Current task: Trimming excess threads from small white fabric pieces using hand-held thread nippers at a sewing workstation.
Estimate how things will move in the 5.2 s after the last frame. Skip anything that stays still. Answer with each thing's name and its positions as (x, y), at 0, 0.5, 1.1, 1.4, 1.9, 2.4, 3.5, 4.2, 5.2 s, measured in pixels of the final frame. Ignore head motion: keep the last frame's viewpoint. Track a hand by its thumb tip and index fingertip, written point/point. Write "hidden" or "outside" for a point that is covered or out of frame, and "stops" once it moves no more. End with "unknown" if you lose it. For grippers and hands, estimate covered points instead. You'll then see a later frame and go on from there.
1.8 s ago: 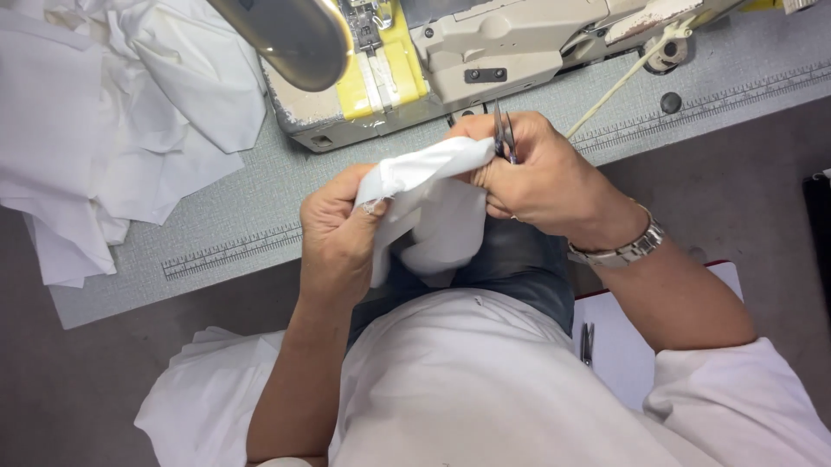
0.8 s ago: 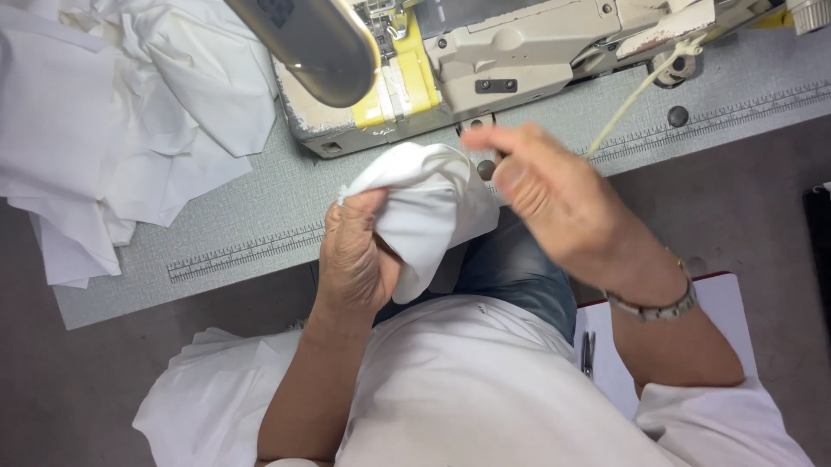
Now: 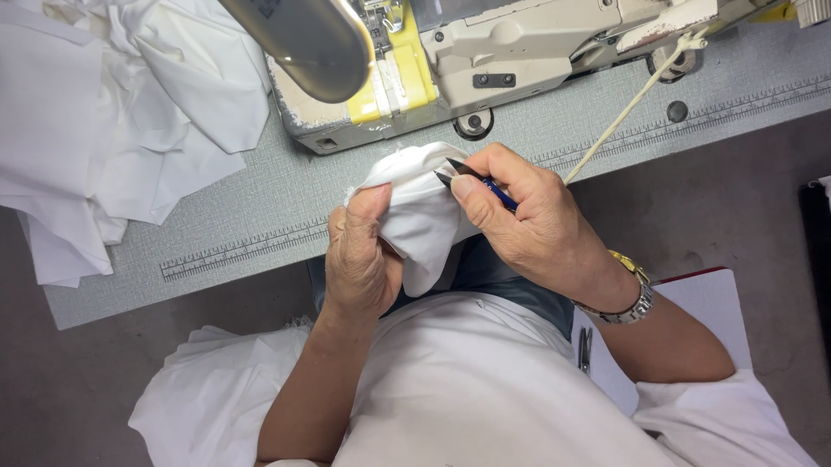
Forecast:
small white fabric piece: (418, 208) (419, 210) (421, 218) (414, 227) (410, 231) (420, 231) (422, 220) (420, 216) (406, 220)
blue thread nippers on a cord: (480, 184) (528, 201) (552, 155) (485, 232) (494, 215) (521, 207) (493, 191) (490, 174) (465, 230)
left hand: (385, 186)/(409, 174) (388, 191)/(422, 178) (387, 191)/(417, 187) (393, 198)/(417, 202) (391, 189)/(399, 233) (383, 187)/(408, 202) (378, 184)/(408, 211) (390, 200)/(400, 198) (391, 193)/(406, 223)
right hand: (459, 190)/(464, 199) (473, 196)/(476, 170) (486, 170)/(478, 178) (444, 222)/(423, 200) (436, 219)/(430, 199) (462, 199)/(463, 210) (441, 233)/(443, 232) (464, 220)/(453, 222) (426, 194)/(424, 191)

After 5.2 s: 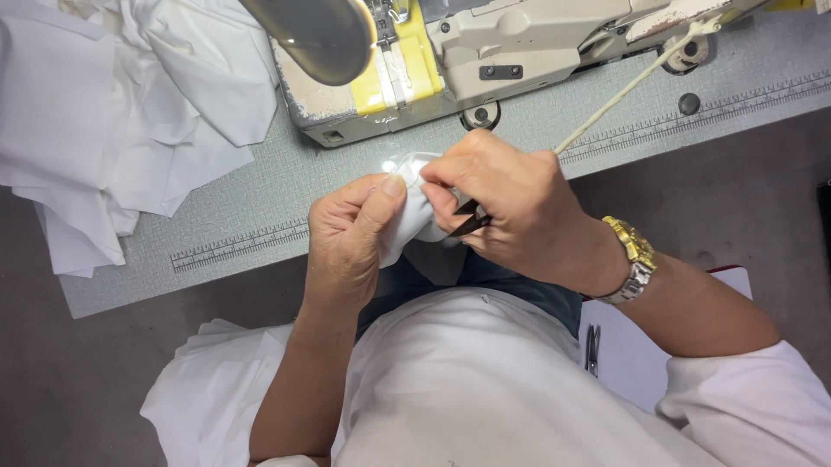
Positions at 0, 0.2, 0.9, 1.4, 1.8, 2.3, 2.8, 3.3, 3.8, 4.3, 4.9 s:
small white fabric piece: (412, 210) (411, 224) (433, 215) (431, 211) (423, 209) (425, 210) (433, 195) (412, 199) (425, 204) (419, 217) (424, 214)
blue thread nippers on a cord: (470, 219) (435, 242) (587, 204) (487, 180) (480, 212) (474, 181) (482, 112) (460, 227) (529, 184) (472, 217) (490, 135)
left hand: (396, 183)/(412, 213) (401, 185)/(410, 223) (395, 178)/(413, 210) (410, 181)/(407, 196) (390, 154)/(394, 179) (394, 166)/(397, 183) (403, 193)/(412, 201) (406, 202)/(399, 239) (400, 197)/(402, 213) (416, 204)/(401, 240) (380, 176)/(394, 202)
right hand: (431, 184)/(429, 180) (437, 187)/(446, 205) (513, 255)/(513, 241) (439, 219)/(451, 214) (434, 230)/(458, 233) (435, 223)/(448, 228) (427, 139)/(431, 135) (441, 178)/(427, 179) (507, 178)/(481, 176) (453, 196)/(450, 208) (432, 171)/(442, 190)

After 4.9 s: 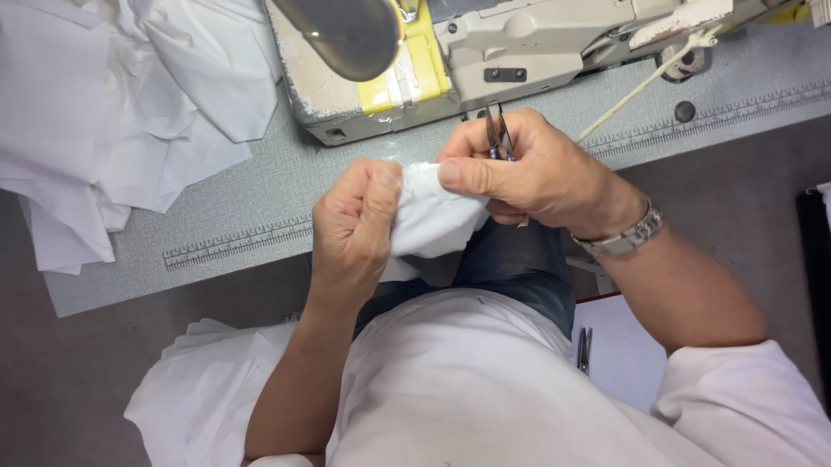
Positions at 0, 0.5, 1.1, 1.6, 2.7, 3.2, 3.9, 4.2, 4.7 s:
small white fabric piece: (431, 214) (427, 209) (427, 204) (426, 193) (439, 202) (441, 201) (438, 195) (440, 196) (445, 194)
blue thread nippers on a cord: (499, 136) (486, 127) (490, 118) (481, 186) (486, 179) (490, 183) (486, 191) stops
left hand: (388, 175)/(401, 202) (412, 192)/(416, 189) (406, 197)/(413, 192) (392, 170)/(402, 151) (417, 188)/(434, 183) (426, 191)/(442, 176) (416, 187)/(433, 181) (416, 190)/(436, 178) (431, 195)/(438, 211)
right hand: (440, 171)/(449, 190) (426, 158)/(435, 172) (437, 164)/(442, 160) (474, 197)/(459, 189) (461, 184)/(456, 173) (469, 181)/(464, 178) (464, 197)/(459, 174) (465, 190)/(462, 176) (461, 205)/(473, 211)

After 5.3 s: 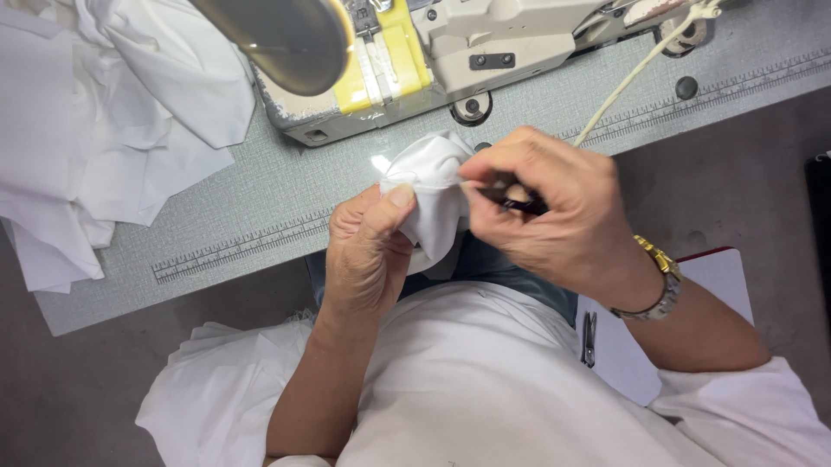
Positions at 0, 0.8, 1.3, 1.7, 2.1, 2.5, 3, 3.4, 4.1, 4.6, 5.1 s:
small white fabric piece: (431, 197) (429, 208) (435, 208) (439, 190) (435, 207) (440, 209) (433, 203) (438, 198) (438, 228) (462, 218) (428, 227)
blue thread nippers on a cord: (509, 198) (478, 225) (522, 222) (456, 243) (524, 222) (507, 225) (487, 215) (474, 210) (478, 221) (551, 140) (499, 196)
left hand: (407, 194)/(425, 199) (410, 200)/(410, 231) (409, 196)/(408, 217) (430, 209)/(437, 228) (408, 198)/(408, 228) (429, 209)/(433, 234) (405, 198)/(417, 216) (421, 208)/(440, 210) (431, 207)/(448, 217) (453, 210)/(466, 209) (412, 185)/(418, 186)
right hand: (478, 179)/(467, 174) (455, 196)/(447, 189) (475, 198)/(470, 208) (457, 200)/(455, 201) (481, 199)/(475, 209) (475, 202)/(471, 212) (460, 227)/(451, 202) (449, 220)/(471, 222) (453, 210)/(449, 186) (496, 160)/(491, 167) (470, 206)/(462, 201)

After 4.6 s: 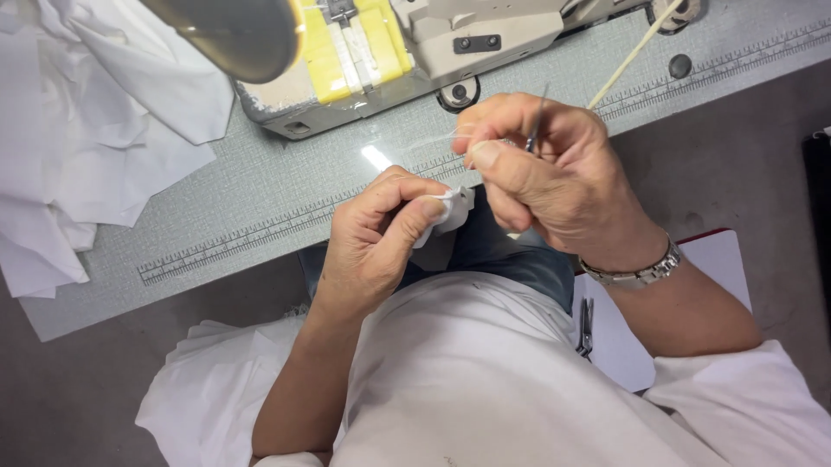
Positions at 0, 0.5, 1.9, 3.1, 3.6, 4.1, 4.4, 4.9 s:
small white fabric piece: (448, 211) (414, 221) (312, 262) (370, 211) (374, 210) (344, 222) (357, 217) (345, 207)
blue thread nippers on a cord: (535, 127) (485, 187) (537, 110) stops
left hand: (438, 204)/(452, 201) (396, 179)/(402, 180) (211, 139)/(225, 152) (326, 168)/(336, 161) (332, 192)/(355, 184) (332, 173)/(352, 180) (338, 178)/(356, 193) (250, 177)/(267, 171)
right hand: (480, 150)/(475, 158) (456, 198)/(448, 194) (336, 179)/(340, 192) (357, 149)/(375, 159) (357, 142)/(361, 151) (356, 179)/(354, 173) (405, 152)/(407, 171) (355, 183)/(366, 174)

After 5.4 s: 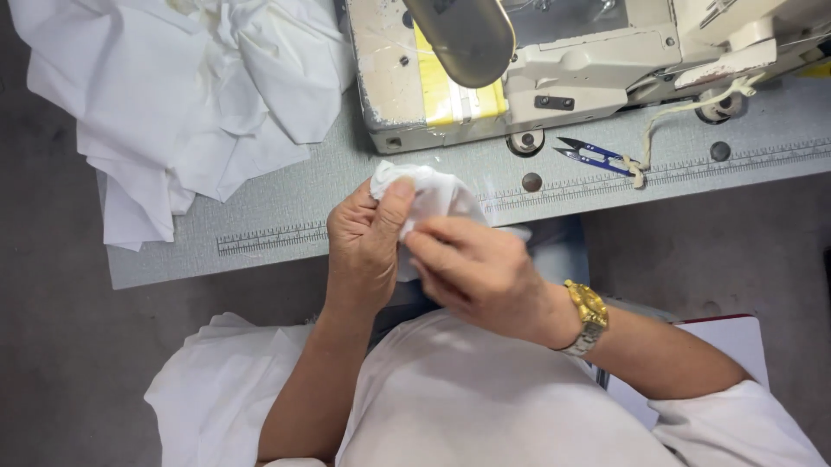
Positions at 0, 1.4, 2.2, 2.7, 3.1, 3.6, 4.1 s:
small white fabric piece: (435, 201) (471, 215) (545, 200) stops
blue thread nippers on a cord: (597, 157) (619, 151) (609, 182) (616, 188) (651, 173) (614, 184) (639, 197)
left hand: (404, 187)/(421, 184) (460, 183)/(467, 197) (544, 169)/(545, 183) (552, 178)/(560, 185) (546, 178)/(555, 181) (553, 183)/(557, 190) (550, 180)/(561, 184)
right hand: (418, 250)/(403, 235) (653, 165)/(650, 171) (588, 182)/(591, 161) (599, 191)/(597, 166) (622, 175)/(613, 150) (594, 186)/(598, 167) (624, 180)/(620, 162)

